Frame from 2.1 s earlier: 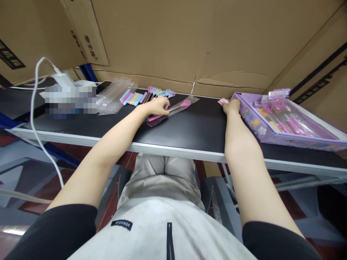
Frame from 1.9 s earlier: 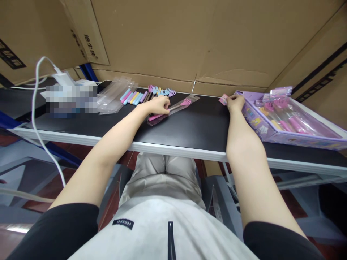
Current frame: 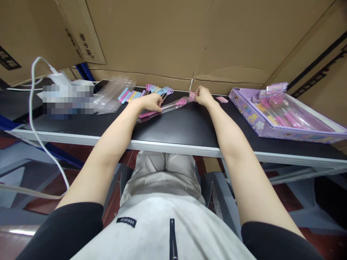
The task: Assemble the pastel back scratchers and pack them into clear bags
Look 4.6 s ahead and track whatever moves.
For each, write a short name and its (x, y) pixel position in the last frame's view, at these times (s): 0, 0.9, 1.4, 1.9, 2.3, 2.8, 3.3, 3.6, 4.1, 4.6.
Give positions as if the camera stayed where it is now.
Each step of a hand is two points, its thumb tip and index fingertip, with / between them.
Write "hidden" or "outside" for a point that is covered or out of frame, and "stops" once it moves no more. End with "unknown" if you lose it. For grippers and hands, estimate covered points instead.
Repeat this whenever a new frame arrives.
pink back scratcher in clear bag: (166, 108) (167, 107) (169, 108) (164, 111) (160, 112) stops
small pink label card: (192, 96) (196, 89) (200, 91) (196, 93) (195, 93) (195, 95) (196, 97) (194, 98) stops
left hand: (160, 112)/(159, 110) (161, 114)/(157, 110) (183, 103)/(184, 93) unknown
right hand: (194, 98)/(194, 95) (194, 89)/(197, 87) (200, 94)/(203, 89) (196, 95)/(201, 90) (196, 95)/(201, 91) (194, 100)/(199, 92) (196, 99)/(201, 92) (194, 100)/(200, 93) (193, 97)/(195, 95) (192, 101)/(195, 96)

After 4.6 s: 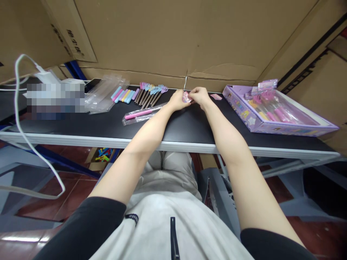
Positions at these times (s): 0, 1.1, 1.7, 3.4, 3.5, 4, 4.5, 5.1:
pink back scratcher in clear bag: (156, 109) (166, 107) (168, 106) (183, 89) (183, 89) (184, 90) (178, 82) (175, 86)
small pink label card: (187, 97) (188, 96) (188, 88) (211, 78) (212, 77) (210, 81) (194, 70) (167, 58)
left hand: (188, 106)/(187, 96) (164, 107)/(163, 106) (167, 109)/(165, 107) (165, 75)/(166, 90) (163, 74)/(165, 89) (171, 90)/(167, 96) (168, 90)/(168, 93) (178, 100)/(176, 101)
right hand: (187, 98)/(190, 93) (188, 96)/(185, 93) (185, 85)/(188, 82) (201, 72)/(198, 84) (200, 71)/(197, 82) (202, 71)/(199, 83) (177, 89)/(182, 89) (175, 92)/(179, 84)

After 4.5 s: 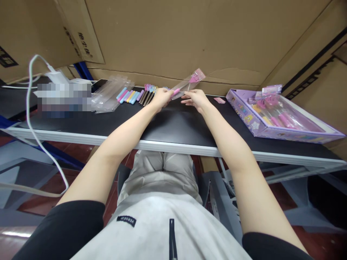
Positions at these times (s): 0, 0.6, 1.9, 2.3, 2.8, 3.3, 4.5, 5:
pink back scratcher in clear bag: (183, 85) (180, 89) (160, 84) (162, 86) (161, 87) (160, 88) hidden (266, 107)
small pink label card: (200, 74) (173, 62) (133, 67) (135, 71) (133, 71) (137, 73) hidden (250, 96)
left hand: (173, 92)/(172, 96) (182, 102)/(180, 103) (159, 81)/(156, 84) (164, 84)/(159, 86) (163, 84)/(158, 87) (172, 90)/(167, 91) (172, 97)/(174, 99) (173, 100)/(175, 102)
right hand: (181, 91)/(186, 92) (180, 94)/(183, 87) (172, 91)/(176, 88) (176, 94)/(180, 91) (175, 95)/(178, 94) (174, 104)/(172, 99) unknown

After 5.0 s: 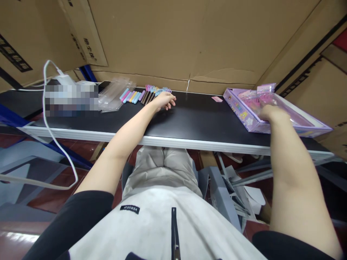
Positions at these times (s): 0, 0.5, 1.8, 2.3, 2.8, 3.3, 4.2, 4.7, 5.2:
purple handle grip: (142, 95) (142, 95) (142, 95) (142, 95) (143, 94) (143, 88) (158, 94) (160, 92) (154, 90)
metal rod with purple claw: hidden (164, 95) (164, 95) (160, 100) (161, 97) (171, 98) (182, 102) (181, 97) (180, 94)
left hand: (173, 99)/(175, 101) (173, 104)/(176, 106) (148, 91)/(148, 87) (147, 96)/(139, 92) (146, 96)/(140, 94) (144, 89)/(141, 91) (152, 94)/(150, 94) (150, 90)/(150, 91) (143, 86)/(144, 88)

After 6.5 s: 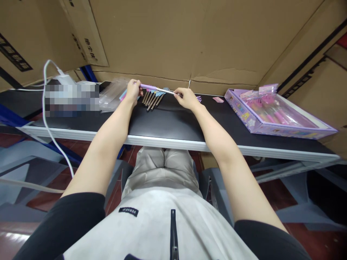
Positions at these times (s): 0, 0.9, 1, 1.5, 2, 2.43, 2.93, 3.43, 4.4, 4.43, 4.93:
purple handle grip: (148, 87) (148, 85) (149, 85) (152, 84) (147, 93) (152, 93) (157, 94) (152, 94) (170, 97) (170, 98) (176, 105)
metal rod with purple claw: (176, 93) (174, 94) (174, 94) (175, 93) (174, 96) (176, 96) (178, 97) (175, 97) (187, 88) (186, 89) (181, 95)
left hand: (146, 73)/(140, 82) (139, 70)/(139, 78) (140, 70)/(140, 77) (144, 70)/(144, 77) (133, 62)/(143, 77) (146, 63)/(154, 80) (153, 68)/(158, 85) (149, 77)/(148, 87) (174, 97)/(168, 102) (174, 98)/(169, 103) (172, 104)/(171, 110)
right hand: (173, 96)/(170, 95) (170, 94)/(168, 96) (170, 94)/(168, 96) (171, 93)/(168, 94) (167, 98)/(168, 100) (169, 96)/(168, 100) (166, 98)/(167, 101) (169, 98)/(169, 100) (175, 92)/(172, 94) (174, 93)/(171, 95) (179, 101)/(175, 102)

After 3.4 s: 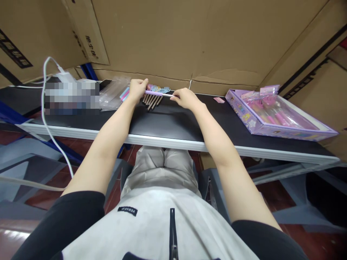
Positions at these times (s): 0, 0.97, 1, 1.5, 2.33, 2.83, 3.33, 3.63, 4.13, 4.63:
purple handle grip: (153, 93) (171, 97) (171, 98) (177, 105) (182, 105) (182, 105) (182, 105) (182, 105) (182, 105) (177, 106)
metal rod with purple claw: (176, 97) (189, 88) (188, 89) (182, 95) stops
left hand: (150, 76)/(149, 86) (175, 96)/(169, 102) (176, 97)/(170, 103) (172, 104)/(172, 110) (165, 103)/(167, 102) (165, 107)/(166, 102) (166, 107)/(165, 103) (166, 108)/(166, 104) (167, 104)/(165, 104) (176, 105)/(176, 108)
right hand: (170, 98)/(170, 100) (176, 91)/(173, 94) (175, 92)/(172, 95) (180, 101)/(176, 102) (192, 103)/(188, 96) (193, 103)/(190, 100) (186, 108)/(186, 103) (192, 107)/(190, 102) (191, 105)/(187, 103) (180, 106)/(176, 101)

